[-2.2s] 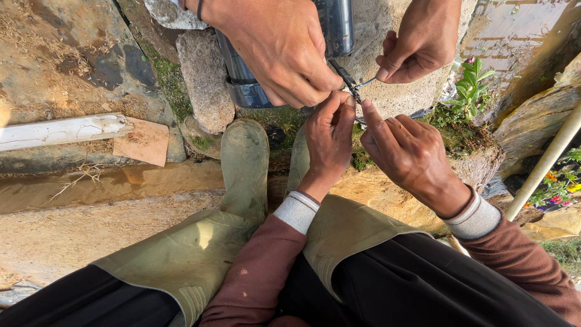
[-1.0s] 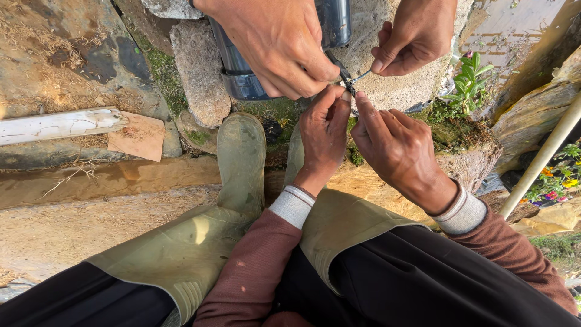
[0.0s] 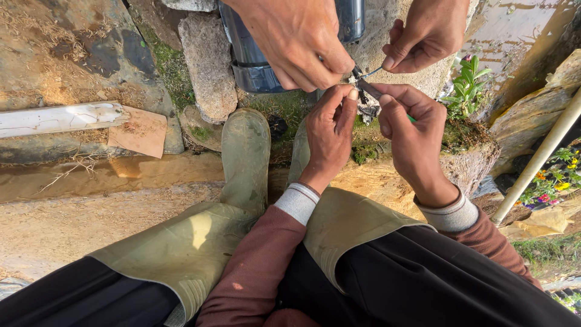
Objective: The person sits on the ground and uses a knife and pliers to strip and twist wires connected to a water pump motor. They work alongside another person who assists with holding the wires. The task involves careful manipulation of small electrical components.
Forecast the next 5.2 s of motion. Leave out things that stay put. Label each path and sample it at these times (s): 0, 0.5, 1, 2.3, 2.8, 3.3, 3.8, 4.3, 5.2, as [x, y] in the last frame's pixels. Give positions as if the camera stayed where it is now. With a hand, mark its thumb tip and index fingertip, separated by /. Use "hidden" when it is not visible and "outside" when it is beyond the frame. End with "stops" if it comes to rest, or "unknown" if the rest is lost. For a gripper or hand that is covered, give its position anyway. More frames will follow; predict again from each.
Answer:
green-handled knife: [389, 104] [402, 109] [412, 92] hidden hidden [405, 117] [391, 99] hidden hidden
black pump cable with frayed wire ends: [359, 80] [360, 80] [371, 68] hidden [360, 84] [366, 84] [357, 85] [350, 94] [346, 90]
left hand: [356, 92]/[356, 93] [354, 95]/[356, 94] [366, 84]/[363, 77] [357, 86]/[357, 90] [354, 89]/[355, 89] [361, 84]/[359, 84] [357, 95]/[351, 102] [347, 106]/[342, 115] [349, 113]/[346, 119]
right hand: [383, 98]/[372, 89] [398, 105]/[388, 87] [405, 87]/[409, 72] [368, 111]/[364, 85] [368, 116]/[361, 87] [408, 118]/[409, 107] [373, 89]/[370, 96] [369, 90]/[361, 103] [367, 91]/[358, 106]

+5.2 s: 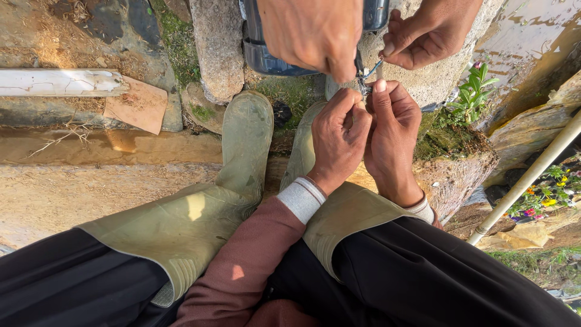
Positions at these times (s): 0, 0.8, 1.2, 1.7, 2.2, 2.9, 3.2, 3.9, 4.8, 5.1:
green-handled knife: hidden hidden [386, 90] [377, 104] [370, 117] [381, 106] [387, 101] [396, 102] [382, 123] [382, 125]
black pump cable with frayed wire ends: [362, 80] [364, 77] [368, 75] [371, 70] [364, 70] [365, 75] [363, 77] [364, 76] [352, 76] [353, 77]
left hand: [363, 105]/[359, 110] [366, 109]/[363, 108] [353, 94]/[357, 85] [368, 79]/[369, 74] [364, 86]/[364, 86] [361, 83]/[365, 85] [358, 81]/[359, 79] [367, 93]/[359, 103] [354, 99]/[346, 109] [353, 100]/[347, 108]
right hand: [384, 84]/[372, 98] [387, 83]/[374, 97] [383, 93]/[376, 100] [380, 94]/[375, 99] [376, 93]/[362, 88] [381, 85]/[367, 95] [372, 99]/[368, 103] [373, 99]/[375, 95] [370, 103]/[375, 99] [374, 114]/[379, 112]

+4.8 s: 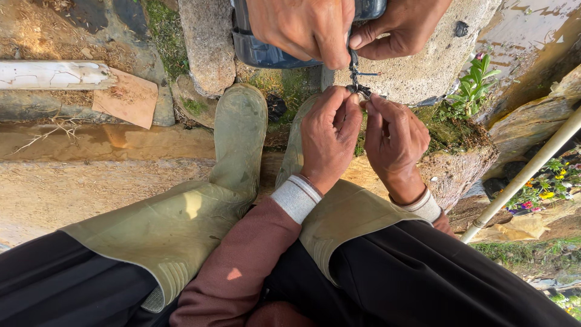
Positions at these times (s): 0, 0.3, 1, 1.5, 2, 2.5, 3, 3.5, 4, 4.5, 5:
green-handled knife: [383, 123] [383, 124] [406, 134] [425, 141] [433, 117] [396, 102] [388, 109] [385, 110] [381, 110] [380, 111] [383, 124]
black pump cable with frayed wire ends: [354, 74] [355, 76] [358, 72] [385, 50] [371, 63] [370, 71] [365, 74] stops
left hand: [356, 98]/[347, 108] [354, 99]/[348, 107] [354, 100]/[349, 95] [357, 61]/[373, 78] [374, 76]/[383, 72] [369, 95]/[360, 99] [361, 101]/[356, 95] [359, 99]/[353, 99] [356, 102]/[351, 100] [353, 104]/[348, 102] [355, 109]/[349, 110]
right hand: [372, 102]/[377, 98] [374, 113]/[380, 111] [387, 98]/[389, 93] [415, 115]/[416, 111] [431, 108]/[433, 106] [387, 94]/[389, 87] [380, 99]/[383, 95] [379, 99]/[383, 95] [373, 100]/[377, 98] [372, 101]/[375, 97] [376, 116]/[379, 110]

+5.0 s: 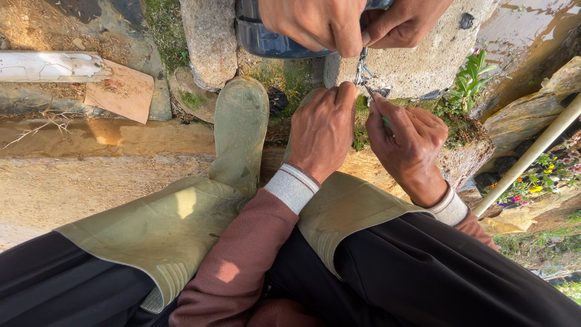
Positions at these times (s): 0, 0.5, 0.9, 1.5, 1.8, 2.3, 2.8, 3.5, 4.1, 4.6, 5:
green-handled knife: [381, 114] [413, 121] [411, 111] [407, 107] [405, 102] [420, 96] [416, 85] [422, 96] [400, 87] [406, 87] [411, 87]
black pump cable with frayed wire ends: [362, 64] [381, 58] [374, 64] [377, 61] [377, 60] [389, 51] [379, 51] [386, 55] [378, 57] stops
left hand: [353, 100]/[347, 101] [377, 56]/[380, 68] [365, 71]/[383, 65] [365, 68]/[374, 64] [364, 64]/[373, 61] [383, 59]/[384, 54] [367, 59]/[377, 58] [382, 62]/[385, 65] [373, 62]/[379, 68] [371, 64]/[375, 59] [371, 67]/[376, 68]
right hand: [374, 107]/[377, 100] [404, 104]/[413, 98] [403, 97]/[412, 93] [399, 95]/[407, 90] [396, 89]/[404, 83] [392, 68]/[403, 64] [389, 62]/[390, 64] [411, 86]/[424, 79] [396, 80]/[396, 69] [388, 83]/[385, 63] [387, 81]/[383, 63]

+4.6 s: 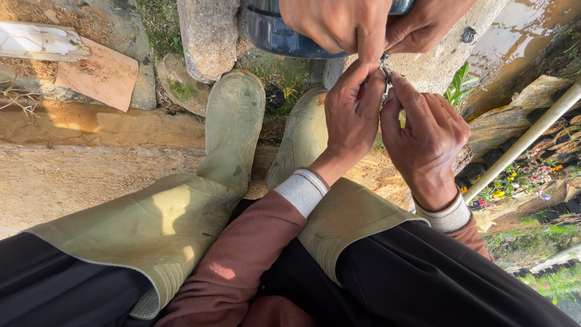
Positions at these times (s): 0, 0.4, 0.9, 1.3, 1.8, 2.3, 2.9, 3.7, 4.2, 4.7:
green-handled knife: [416, 99] [422, 100] [429, 101] [449, 113] [454, 113] [465, 88] [410, 95] [412, 107] [402, 111] [407, 121]
black pump cable with frayed wire ends: [385, 64] [384, 64] [387, 62] [399, 56] [385, 60] [379, 60] [381, 61] stops
left hand: [381, 71]/[384, 66] [380, 74]/[383, 76] [375, 75]/[377, 91] [397, 60]/[382, 71] [386, 79]/[384, 90] [385, 91]/[377, 103] [381, 95]/[380, 92] [379, 85]/[380, 98] [375, 71]/[384, 81] [396, 65]/[397, 69]
right hand: [396, 92]/[398, 73] [396, 91]/[396, 73] [426, 88]/[434, 75] [444, 103]/[452, 95] [451, 100]/[454, 93] [460, 93]/[464, 91] [385, 73]/[390, 86] [386, 75]/[390, 95] [390, 84]/[396, 106] [389, 92]/[386, 113]

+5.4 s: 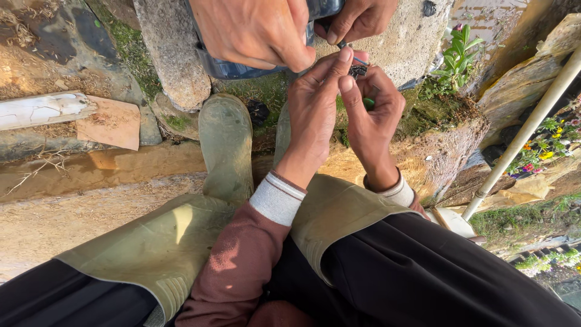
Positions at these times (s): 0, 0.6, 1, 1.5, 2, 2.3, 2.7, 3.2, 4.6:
green-handled knife: [369, 103] [382, 103] [387, 115] [411, 170] [407, 152] [412, 145] [420, 92] [391, 91] [387, 91]
scrap of black electrical tape: [358, 70] [355, 74] [351, 90] [387, 155] hidden hidden hidden hidden hidden
left hand: [344, 57]/[363, 59] [344, 56]/[362, 63] [345, 54]/[362, 63] [344, 55]/[362, 58] [362, 95]/[380, 108] [356, 95]/[359, 72] [356, 67]/[361, 67] [360, 65]/[362, 64] [348, 77]/[348, 65]
right hand: [347, 81]/[351, 92] [353, 81]/[353, 100] [357, 92]/[358, 112] [391, 147]/[391, 163] [384, 133]/[389, 129] [392, 122]/[395, 121] [386, 75]/[385, 67] [355, 85]/[359, 81] [365, 77]/[371, 54]

